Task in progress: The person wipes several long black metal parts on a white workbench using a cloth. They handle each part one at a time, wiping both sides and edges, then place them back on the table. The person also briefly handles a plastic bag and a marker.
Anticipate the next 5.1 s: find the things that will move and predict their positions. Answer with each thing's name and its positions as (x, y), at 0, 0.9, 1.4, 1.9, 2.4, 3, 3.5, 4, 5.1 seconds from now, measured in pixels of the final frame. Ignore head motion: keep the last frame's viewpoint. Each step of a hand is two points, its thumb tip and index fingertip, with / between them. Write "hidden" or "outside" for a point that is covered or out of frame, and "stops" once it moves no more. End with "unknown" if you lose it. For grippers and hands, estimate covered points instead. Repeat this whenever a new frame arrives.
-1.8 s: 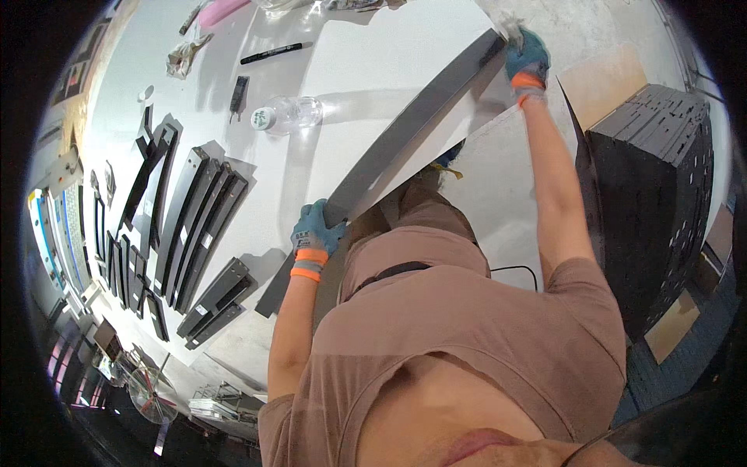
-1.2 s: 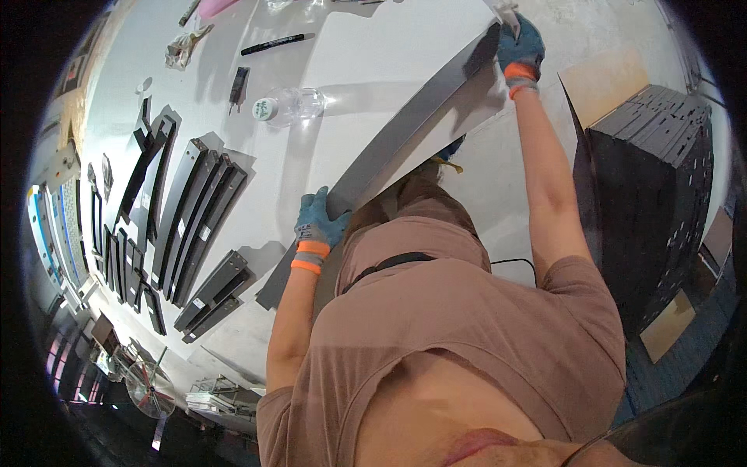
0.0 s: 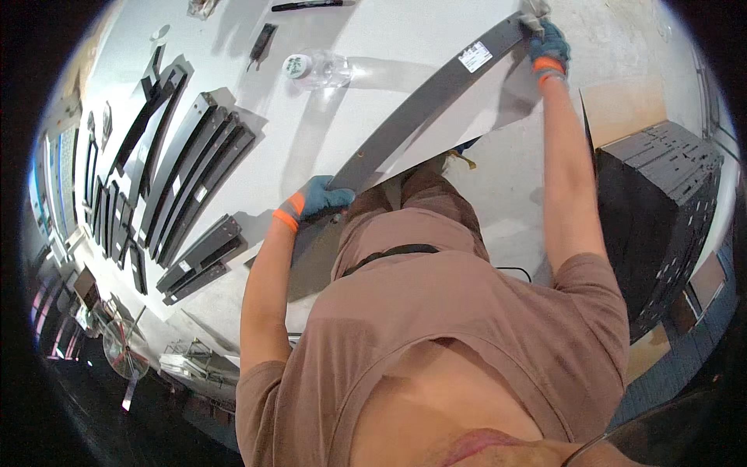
long black metal bar: (391, 134) (379, 143) (379, 143) (379, 145) (366, 156) (282, 210) (318, 194) (385, 163) (401, 141)
beige wiping cloth: (533, 14) (525, 42) (494, 49) (471, 45) (457, 52) (363, 131) (397, 107) outside (452, 29)
black marker pen: (307, 5) (307, 5) (307, 5) (307, 5) (307, 5) (307, 5) (307, 5) (307, 5) (425, 163)
left hand: (353, 194)/(348, 198) (331, 203)/(316, 178) (332, 201)/(313, 178) (335, 198)/(320, 174) (336, 200)/(320, 178) (250, 251)/(235, 234) (278, 242)/(264, 222) (350, 202)/(336, 176) (401, 181)/(403, 160)
right hand: (531, 26)/(531, 18) (519, 76)/(500, 49) (508, 63)/(499, 44) (479, 80)/(469, 57) (466, 91)/(462, 58) (372, 147)/(363, 129) (416, 132)/(399, 107) (443, 13)/outside (447, 163)/(446, 151)

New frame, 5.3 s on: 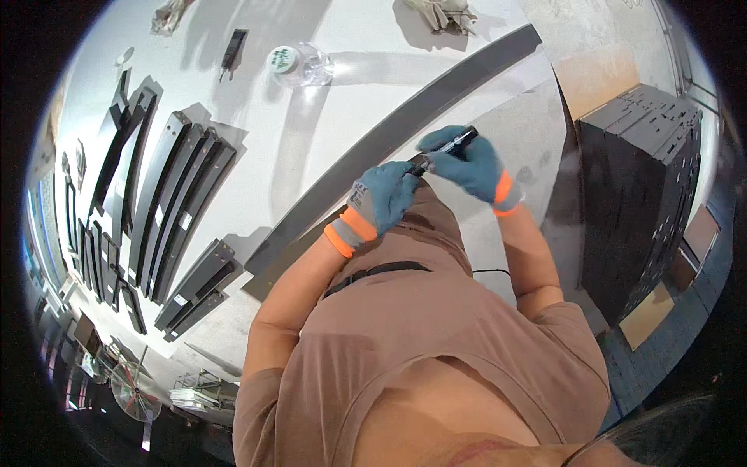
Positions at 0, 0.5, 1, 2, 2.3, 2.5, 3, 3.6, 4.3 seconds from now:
beige wiping cloth: (440, 14) (440, 14) (440, 14) (440, 14) (440, 14) (440, 14) outside (418, 24) (358, 56)
black marker pen: (447, 148) (487, 93) (453, 91) (419, 102) (421, 105) (421, 108) (354, 60) outside outside
clear plastic bottle: (301, 64) (301, 64) (301, 64) (301, 64) (301, 64) (301, 64) (301, 64) (303, 62) (309, 133)
left hand: (411, 183)/(414, 171) (381, 158)/(378, 151) (377, 143)/(370, 135) (380, 136)/(374, 123) (395, 140)/(391, 123) (394, 141)/(390, 129) (352, 84)/(342, 83) (339, 60)/(304, 52) (334, 154)/(298, 120)
right hand: (432, 155)/(424, 148) (465, 92)/(464, 80) (437, 81)/(435, 60) (403, 96)/(391, 97) (401, 109)/(391, 113) (400, 112)/(390, 118) outside (440, 12)/(432, 4) (373, 38)/(362, 26)

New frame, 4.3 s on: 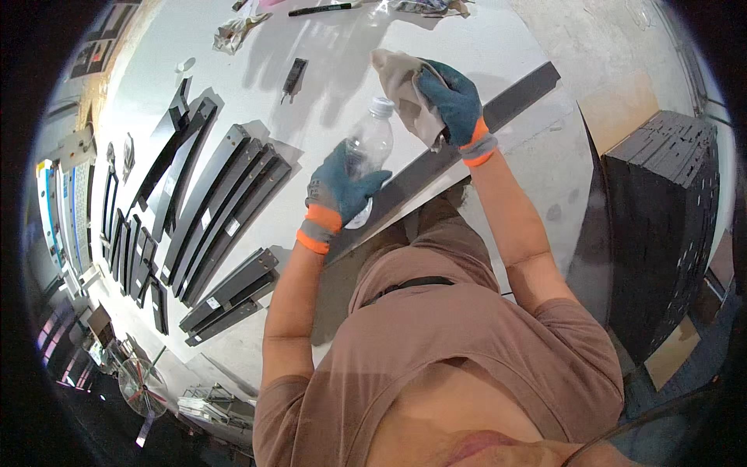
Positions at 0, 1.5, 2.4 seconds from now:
long black metal bar: (409, 182) (409, 182) (452, 149)
beige wiping cloth: (409, 91) (483, 96) (549, 80)
clear plastic bottle: (365, 154) (344, 71) (308, 96)
left hand: (384, 175)/(354, 143) (369, 84)/(342, 64) (394, 208)/(378, 178)
right hand: (421, 77)/(411, 66) (477, 123)/(474, 105) (525, 95)/(526, 80)

